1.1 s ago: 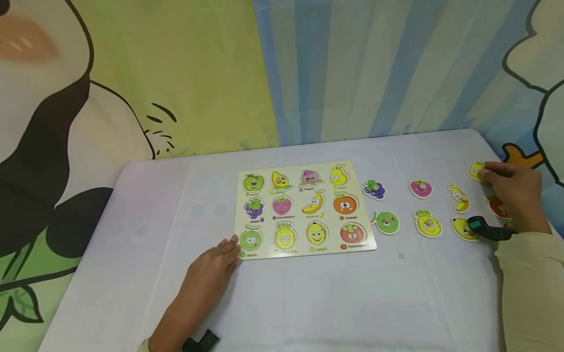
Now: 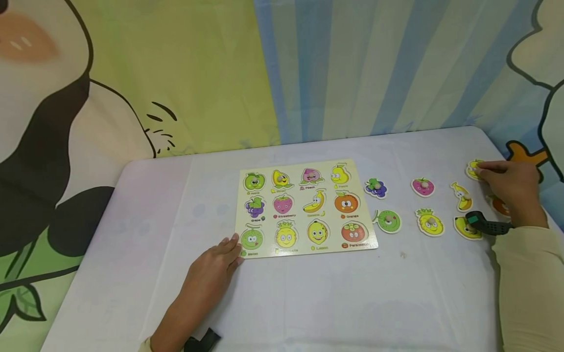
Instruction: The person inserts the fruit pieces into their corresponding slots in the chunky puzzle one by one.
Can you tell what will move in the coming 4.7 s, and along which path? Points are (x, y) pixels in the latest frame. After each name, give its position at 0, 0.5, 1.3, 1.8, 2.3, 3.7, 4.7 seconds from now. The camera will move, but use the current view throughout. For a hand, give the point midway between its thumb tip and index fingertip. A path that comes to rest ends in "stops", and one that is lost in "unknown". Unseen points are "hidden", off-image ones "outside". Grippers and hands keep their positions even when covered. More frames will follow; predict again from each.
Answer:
yellow pear puzzle piece: (477, 170) (472, 169) (454, 162) (429, 158) (403, 161) (340, 169) (339, 173)
right hand: (484, 170) (479, 168) (457, 160) (430, 156) (403, 158) (341, 167) (338, 172)

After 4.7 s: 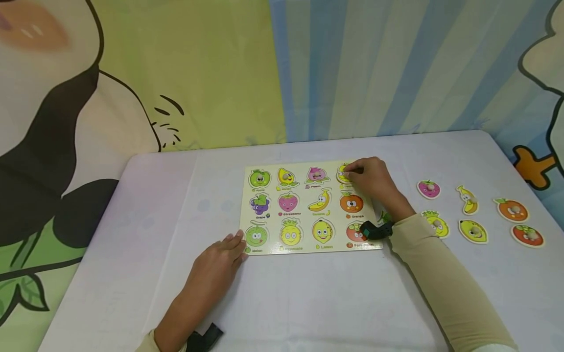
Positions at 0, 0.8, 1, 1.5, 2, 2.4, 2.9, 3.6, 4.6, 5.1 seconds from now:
purple grape puzzle piece: (382, 188) (382, 188) (382, 188) (382, 188) (381, 188) (381, 188) (380, 184) (363, 180) (323, 180) (290, 186)
right hand: (344, 172) (352, 167) (363, 165) (376, 171) (381, 183) (379, 187) (379, 181) (362, 177) (321, 177) (287, 185)

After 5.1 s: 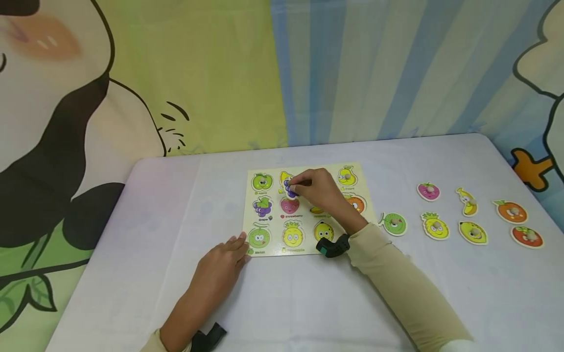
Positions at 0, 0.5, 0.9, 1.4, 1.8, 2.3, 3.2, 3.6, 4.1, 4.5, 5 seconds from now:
purple grape puzzle piece: (292, 188) (268, 199) (262, 205) stops
right hand: (289, 187) (264, 196) (258, 202) (256, 204) (256, 205) (256, 204) (262, 200) (279, 190) (300, 184) (314, 184) (341, 184)

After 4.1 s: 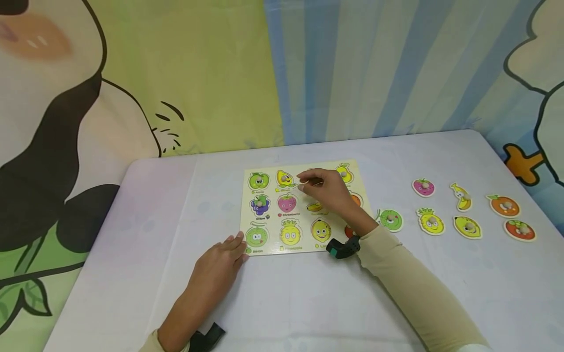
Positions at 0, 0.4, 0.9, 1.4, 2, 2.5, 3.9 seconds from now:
pink strawberry puzzle piece: (423, 187) (423, 187) (423, 187) (423, 187) (423, 187) (422, 187) (388, 184)
right hand: (297, 183) (310, 183) (338, 181) (376, 175) (426, 172) (423, 181) (386, 182)

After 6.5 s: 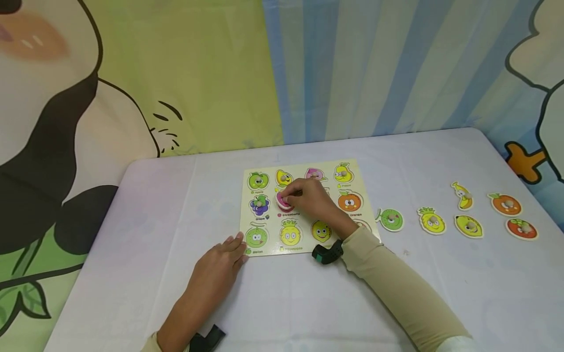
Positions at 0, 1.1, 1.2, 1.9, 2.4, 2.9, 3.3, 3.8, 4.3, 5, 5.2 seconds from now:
right hand: (281, 199) (281, 203) (281, 203) (280, 202) (281, 202) (281, 202) (285, 199) (302, 188) (330, 183) (374, 181) (388, 179)

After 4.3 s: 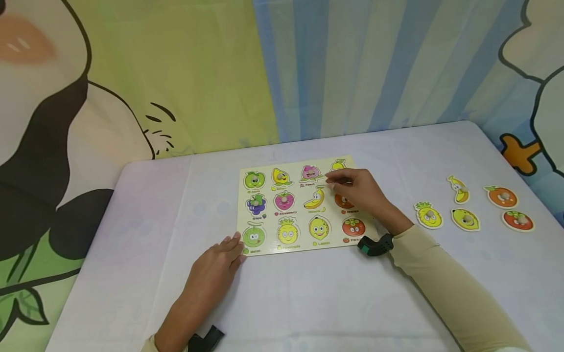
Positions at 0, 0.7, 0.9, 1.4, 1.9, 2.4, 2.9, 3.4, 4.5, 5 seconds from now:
yellow banana puzzle piece: (460, 190) (460, 190) (460, 190) (460, 190) (460, 190) (458, 189) (457, 189) (450, 185) (381, 182) (348, 187)
right hand: (327, 181) (370, 177) (384, 175) (426, 172) (468, 176) (461, 185) (458, 189) (451, 185) (381, 182) (346, 186)

